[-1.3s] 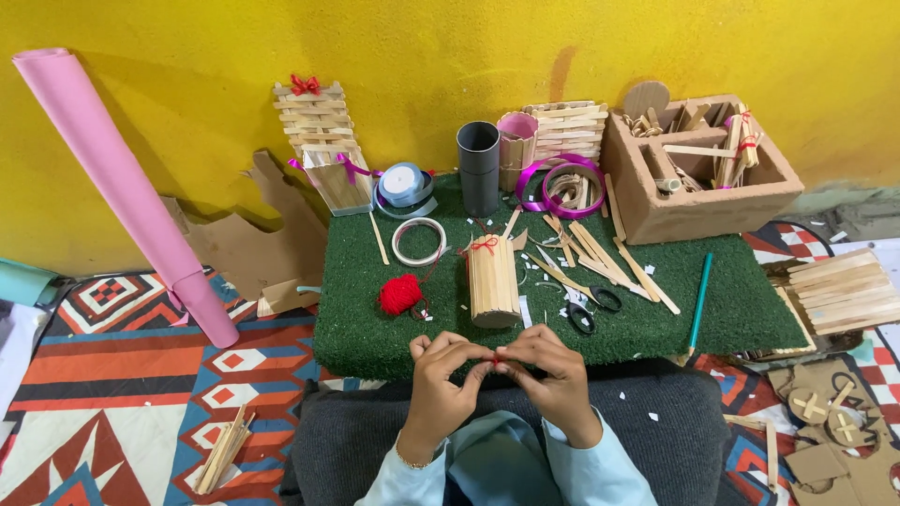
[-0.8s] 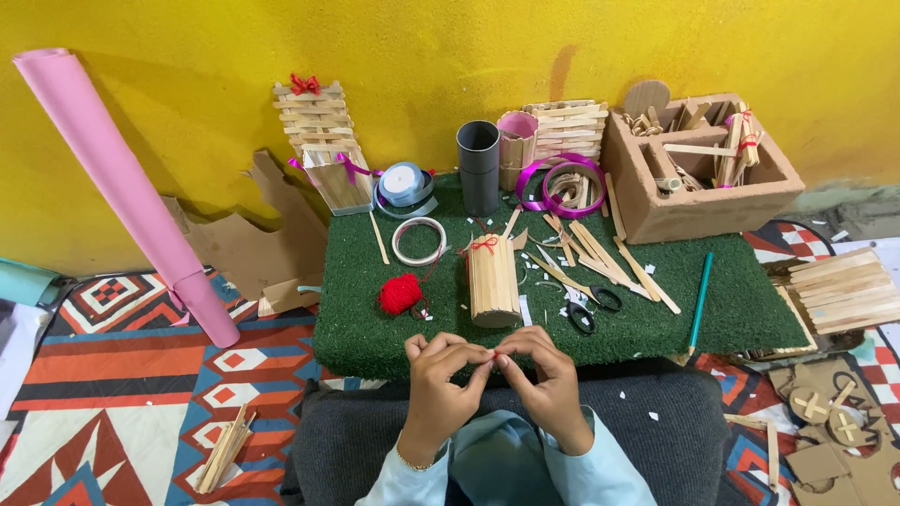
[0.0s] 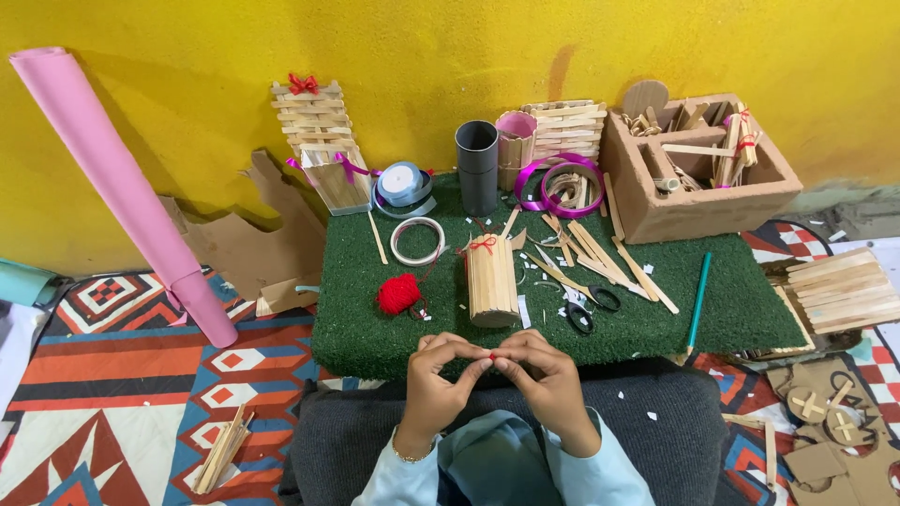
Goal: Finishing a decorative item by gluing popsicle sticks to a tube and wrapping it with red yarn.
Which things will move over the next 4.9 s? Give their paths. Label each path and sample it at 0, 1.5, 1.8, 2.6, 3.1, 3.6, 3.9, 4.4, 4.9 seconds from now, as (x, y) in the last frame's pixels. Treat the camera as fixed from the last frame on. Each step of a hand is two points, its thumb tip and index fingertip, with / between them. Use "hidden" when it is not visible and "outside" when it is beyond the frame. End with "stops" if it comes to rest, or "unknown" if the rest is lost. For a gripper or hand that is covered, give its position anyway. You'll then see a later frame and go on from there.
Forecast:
left hand: (492, 367)/(487, 358) (480, 356)/(467, 335) (485, 356)/(473, 325) (487, 353)/(473, 322) (483, 353)/(474, 320) (477, 352)/(471, 324) (477, 352)/(471, 325) (481, 360)/(473, 329) (465, 352)/(487, 351)
right hand: (495, 366)/(489, 358) (494, 357)/(493, 351) (494, 359)/(496, 348) (497, 356)/(499, 351) (504, 355)/(502, 353) (511, 351)/(507, 354) (513, 351)/(508, 353) (517, 348)/(510, 347) (513, 356)/(511, 352)

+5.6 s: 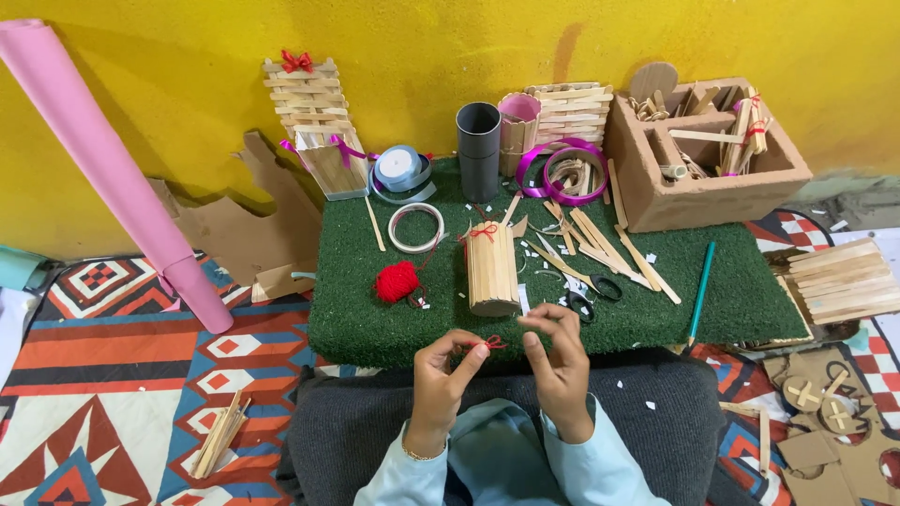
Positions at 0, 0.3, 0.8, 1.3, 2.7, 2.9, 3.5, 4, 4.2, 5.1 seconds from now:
small red yarn bow: (494, 343) (490, 355) (500, 353) (501, 346) (493, 363) (492, 359) (494, 351) stops
left hand: (485, 352)/(486, 350) (494, 362)/(494, 354) (493, 362)/(493, 360) (492, 350)/(501, 345) (505, 371)/(506, 368) (500, 365)/(500, 365) (491, 356)/(492, 352) (490, 358)/(495, 347) (481, 355)/(485, 331) (477, 350)/(474, 328)
right hand: (522, 338)/(515, 324) (493, 362)/(494, 348) (507, 358)/(504, 359) (506, 357)/(508, 361) (516, 354)/(515, 360) (525, 345)/(514, 340) (505, 357)/(499, 341) (498, 361)/(507, 317) (501, 358)/(508, 320) (503, 359)/(506, 325)

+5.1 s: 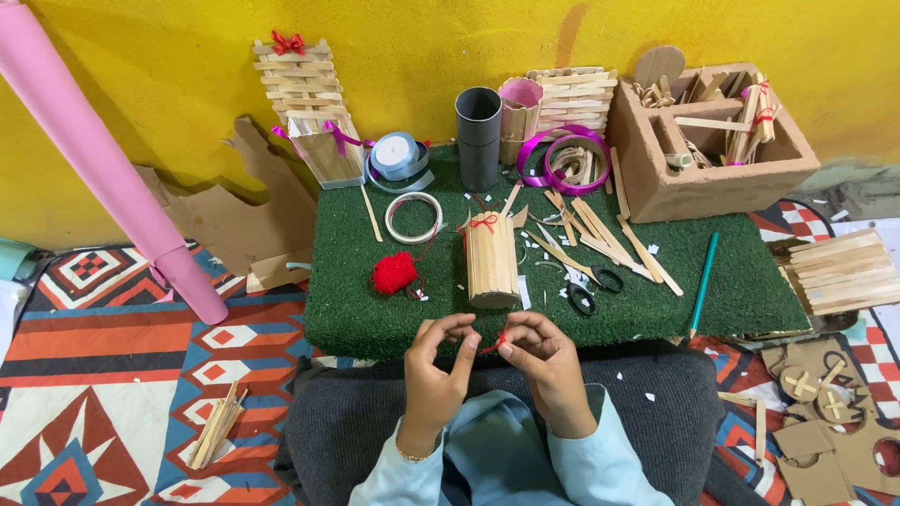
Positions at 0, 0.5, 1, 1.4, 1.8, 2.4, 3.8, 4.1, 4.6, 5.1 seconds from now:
left hand: (478, 343)/(476, 321) (481, 341)/(483, 344) (488, 348)/(488, 351) (499, 357)/(493, 361) (490, 353)/(487, 339) (488, 356)/(486, 353) (487, 357)/(486, 358) (487, 358)/(485, 355) (488, 365)/(491, 350) (484, 357)/(482, 337)
right hand: (504, 352)/(508, 318) (505, 351)/(511, 320) (504, 352)/(511, 321) (505, 350)/(514, 319) (504, 352)/(514, 323) (489, 358)/(507, 331) (512, 343)/(510, 345) (512, 348)/(509, 348) (500, 352)/(498, 354) (509, 339)/(504, 342)

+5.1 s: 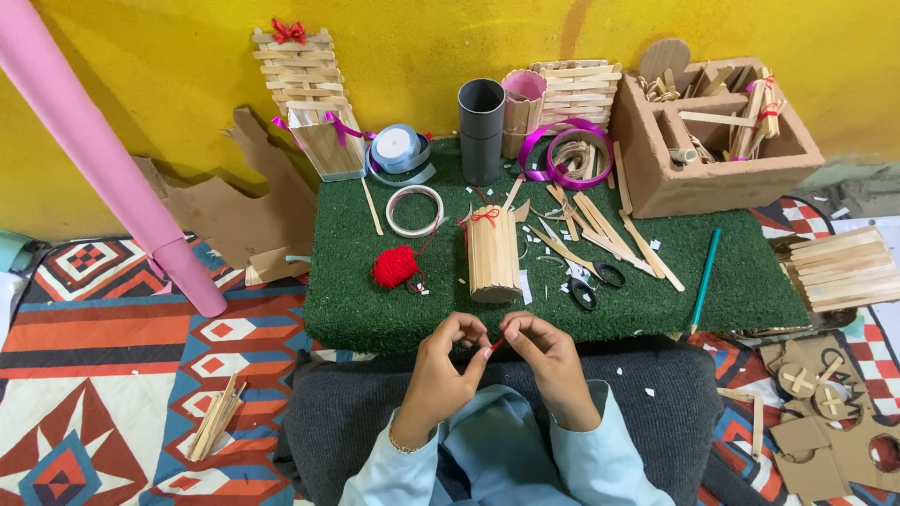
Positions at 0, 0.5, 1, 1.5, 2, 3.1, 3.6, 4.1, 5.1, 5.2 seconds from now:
small red yarn bow: (496, 343) (499, 339) (495, 335) (491, 333) (485, 327) (479, 328) (475, 336) (457, 304) stops
left hand: (485, 353)/(484, 332) (484, 354)/(473, 336) (495, 345)/(494, 335) (487, 337)/(488, 341) (481, 329)/(478, 336) (476, 336)/(474, 332) (468, 341)/(467, 337) (455, 311)/(455, 311) (430, 236)/(427, 224) (442, 236)/(434, 218)
right hand: (511, 334)/(505, 338) (510, 334)/(504, 335) (504, 337)/(500, 341) (493, 347)/(506, 300) (491, 344)/(507, 301) (476, 357)/(481, 327) (480, 357)/(483, 354) (503, 338)/(506, 328) (570, 288)/(588, 267) (574, 289)/(591, 267)

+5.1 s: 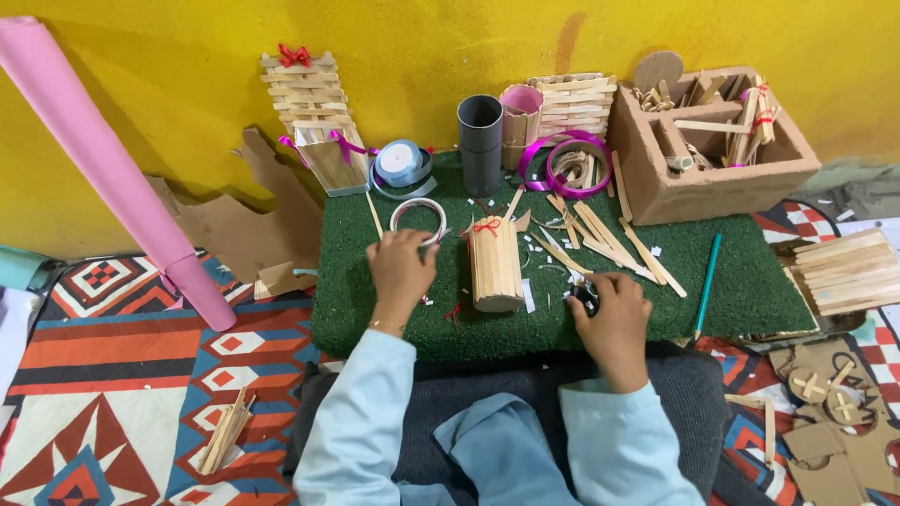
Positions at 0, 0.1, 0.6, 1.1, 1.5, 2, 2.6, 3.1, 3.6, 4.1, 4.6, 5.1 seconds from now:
black-handled scissors: (575, 273) (576, 271) (576, 269) (584, 261) (579, 276) (553, 280) (504, 306) (503, 308) (503, 310) (524, 286) (515, 288) (519, 295)
white tape roll: (418, 222) (418, 222) (418, 222) (418, 222) (414, 222) (448, 224) (464, 274) (463, 273) (462, 274) (440, 254) (432, 241) (433, 241)
left hand: (433, 248)/(430, 237) (444, 248)/(437, 231) (404, 238)/(404, 228) (383, 245)/(375, 237) (421, 237)/(420, 228) (448, 237)/(450, 244) (472, 305)/(471, 314) (471, 308)/(471, 318) (469, 309)/(468, 319) (456, 282)/(453, 284) (418, 234)/(425, 229) (479, 273)/(478, 275)
right hand: (571, 297)/(588, 277) (575, 299)/(591, 276) (594, 293)/(595, 260) (607, 291)/(598, 260) (567, 303)/(581, 262) (532, 307)/(543, 261) (525, 341)/(512, 298) (527, 340)/(512, 301) (528, 338)/(515, 306) (537, 323)/(532, 278) (537, 314)/(524, 279) (531, 314)/(521, 285)

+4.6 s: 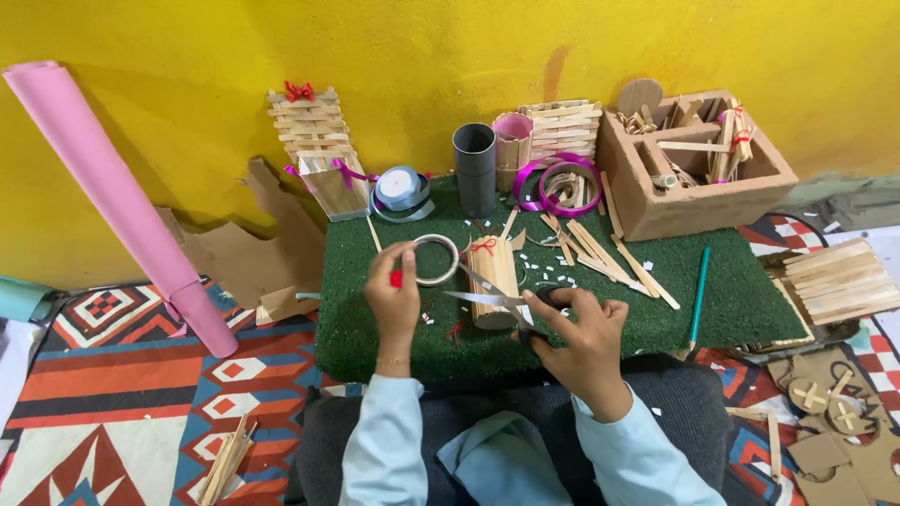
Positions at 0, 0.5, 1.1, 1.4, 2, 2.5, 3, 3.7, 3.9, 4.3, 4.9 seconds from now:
black-handled scissors: (510, 302) (515, 309) (521, 297) (589, 285) stops
popsicle-stick tube with red yarn bow and blue lining: (492, 281) (492, 281) (492, 281) (492, 281) (492, 281) (492, 281) (491, 281) (486, 318) (489, 328) (498, 341) (500, 343)
left hand: (417, 254)/(424, 249) (476, 289)/(476, 291) (482, 303)/(481, 309) (476, 312)/(481, 317) (500, 342)/(501, 339) (510, 351)/(508, 343) (496, 285)/(457, 268) (511, 350)/(464, 289) (519, 367)/(476, 304) (531, 380)/(477, 306) (530, 369)/(473, 309)
right hand: (533, 328)/(519, 294) (528, 329)/(517, 300) (546, 320)/(536, 295) (582, 321)/(595, 281) (584, 305)/(589, 287) (517, 363)/(519, 355) (543, 323)/(540, 322) (537, 324)/(528, 322) (533, 344)/(526, 341) (524, 359)/(525, 353) (529, 361)/(533, 353)

